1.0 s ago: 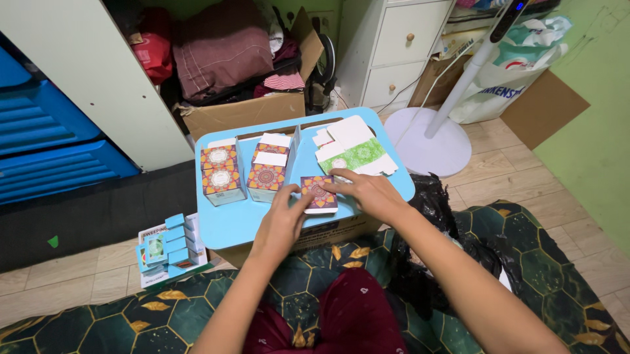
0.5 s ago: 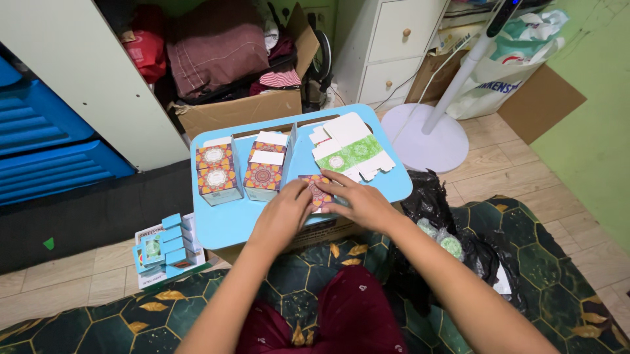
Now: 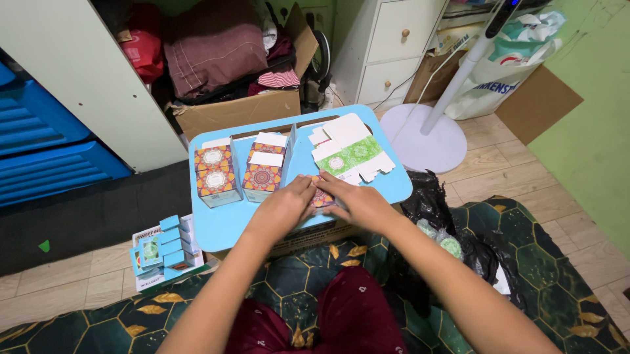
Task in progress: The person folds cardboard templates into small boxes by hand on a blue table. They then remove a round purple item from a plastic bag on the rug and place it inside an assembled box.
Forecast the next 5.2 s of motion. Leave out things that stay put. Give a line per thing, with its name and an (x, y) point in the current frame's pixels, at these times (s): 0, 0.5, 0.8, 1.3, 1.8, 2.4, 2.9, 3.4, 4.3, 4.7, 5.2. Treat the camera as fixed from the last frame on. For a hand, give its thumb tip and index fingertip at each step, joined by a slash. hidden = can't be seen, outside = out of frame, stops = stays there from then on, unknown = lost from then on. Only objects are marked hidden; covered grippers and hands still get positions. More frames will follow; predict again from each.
small purple and orange patterned box: (318, 194) (316, 192) (317, 193) (313, 189) (311, 190) (309, 191) (311, 191) (310, 191) (310, 193) (311, 192) (302, 124)
left hand: (313, 211)/(311, 184) (304, 206)/(311, 183) (304, 206)/(312, 183) (304, 207)/(309, 191) (298, 210)/(306, 194) (298, 215)/(305, 203) (300, 216)/(305, 199) (293, 217)/(298, 206) (317, 216)/(308, 185) (301, 202)/(289, 168) (214, 148)/(202, 138)
right hand: (326, 212)/(318, 183) (326, 207)/(319, 180) (326, 205)/(319, 180) (335, 202)/(332, 193) (329, 201)/(331, 195) (332, 209)/(329, 202) (328, 211)/(329, 202) (322, 213)/(319, 205) (320, 219)/(316, 177) (316, 216)/(318, 171) (302, 149)/(314, 109)

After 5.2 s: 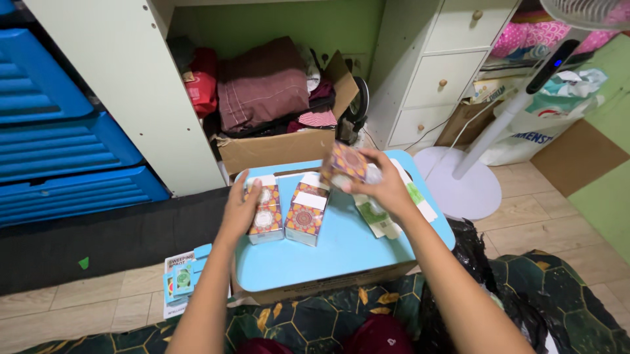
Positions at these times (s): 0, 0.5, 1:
small purple and orange patterned box: (346, 166) (269, 159) (262, 178)
patterned boxes with white medallions: (265, 208) (293, 222) (293, 222)
left hand: (259, 182)/(247, 170) (262, 188)/(244, 184) (251, 185)/(242, 178)
right hand: (346, 190)/(358, 153) (275, 179)/(275, 143) (272, 194)/(273, 155)

